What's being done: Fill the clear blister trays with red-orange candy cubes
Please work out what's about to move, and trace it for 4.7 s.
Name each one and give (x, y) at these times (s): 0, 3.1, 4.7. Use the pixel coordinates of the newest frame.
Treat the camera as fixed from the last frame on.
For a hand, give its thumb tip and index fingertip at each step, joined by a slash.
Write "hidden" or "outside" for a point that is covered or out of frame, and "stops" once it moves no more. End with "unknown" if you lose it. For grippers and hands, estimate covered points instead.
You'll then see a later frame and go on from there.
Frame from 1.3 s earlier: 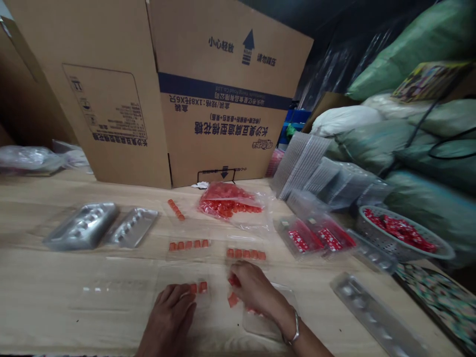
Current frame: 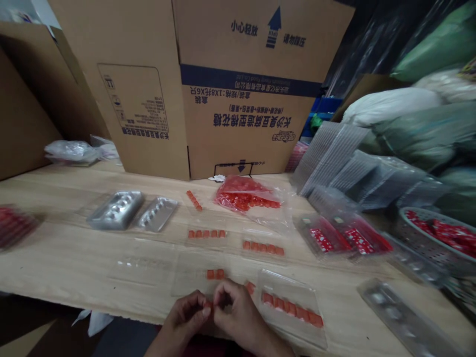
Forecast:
red-orange candy cube: (210, 306) (203, 275) (203, 275)
right hand: (215, 313)/(215, 310) (211, 317)/(212, 318) (228, 240)/(231, 243)

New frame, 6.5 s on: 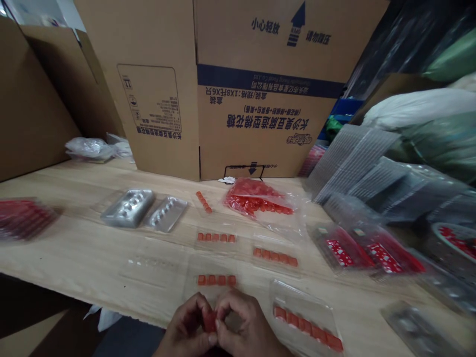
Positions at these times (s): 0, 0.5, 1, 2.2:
red-orange candy cube: (210, 321) (209, 351) (201, 336) (204, 332)
left hand: (214, 337)/(206, 330) outside (201, 354)/(193, 328) (199, 337)/(188, 344)
right hand: (216, 329)/(217, 328) (223, 353)/(217, 352) (215, 349)/(212, 347) (208, 335)/(208, 328)

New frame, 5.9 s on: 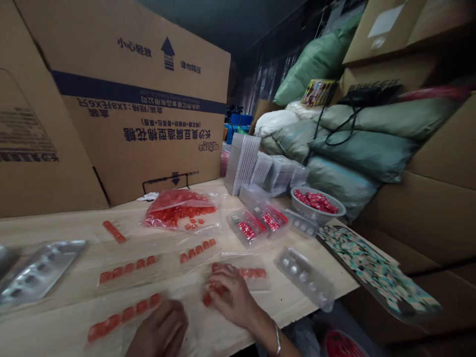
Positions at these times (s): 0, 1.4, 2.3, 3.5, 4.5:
clear blister tray: (190, 322) outside stops
red-orange candy cube: hidden hidden hidden (168, 327) (143, 345)
left hand: (186, 310)/(194, 302) (170, 308)/(174, 277) (165, 320)/(166, 316) (166, 327)/(166, 306) (147, 338)/(156, 321)
right hand: (211, 294)/(205, 285) (196, 266)/(195, 274) (199, 219)/(201, 214) (171, 329)/(168, 335) (166, 343)/(158, 343)

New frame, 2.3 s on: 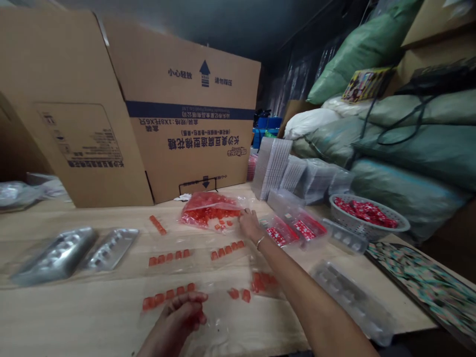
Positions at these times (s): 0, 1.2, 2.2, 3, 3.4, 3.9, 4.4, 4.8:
red-orange candy cube: hidden (205, 306) (185, 316) (194, 296) (219, 321) stops
red-orange candy cube: hidden hidden hidden hidden (216, 271) (216, 280) (196, 305) (205, 312)
left hand: (203, 303)/(203, 300) (203, 311)/(201, 293) (190, 314)/(195, 303) (202, 295)/(202, 293) (217, 273)/(216, 275) (216, 282)/(214, 285) (198, 298)/(196, 311) (196, 325)/(197, 331)
right hand: (229, 219)/(230, 214) (208, 312)/(205, 318) (203, 324)/(197, 321) (205, 301)/(197, 300) (216, 273)/(219, 271) (214, 289)/(220, 284) (205, 312)/(200, 307) (210, 330)/(202, 334)

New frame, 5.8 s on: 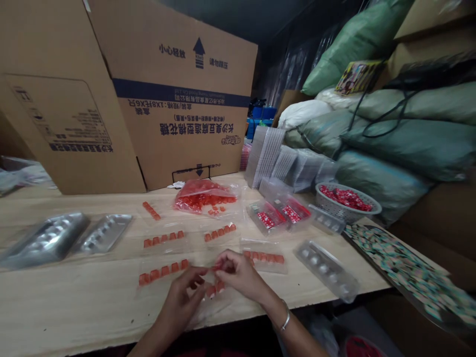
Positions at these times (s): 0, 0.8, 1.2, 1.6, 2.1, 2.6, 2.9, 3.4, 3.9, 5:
red-orange candy cube: (216, 268) (192, 287) (184, 290) (183, 287) (192, 291) (200, 295) (201, 292) hidden hidden hidden
red-orange candy cube: hidden (234, 272) (234, 272) (234, 272) (234, 272) (236, 273) (238, 273) (240, 274) (204, 292) (194, 295)
left hand: (211, 284)/(212, 275) (195, 290)/(191, 277) (190, 291)/(186, 280) (190, 292)/(189, 275) (190, 305)/(195, 298) (198, 297)/(204, 299) (199, 294)/(205, 297) (206, 289)/(213, 299) (175, 313)/(184, 302) (202, 296)/(200, 301)
right hand: (216, 271)/(213, 267) (193, 291)/(195, 290) (189, 290)/(188, 294) (190, 291)/(190, 295) (199, 301)/(199, 309) (237, 268)/(234, 276) (235, 282)/(229, 284) (242, 279)/(236, 280) (207, 297)/(204, 299) (204, 306)/(203, 300)

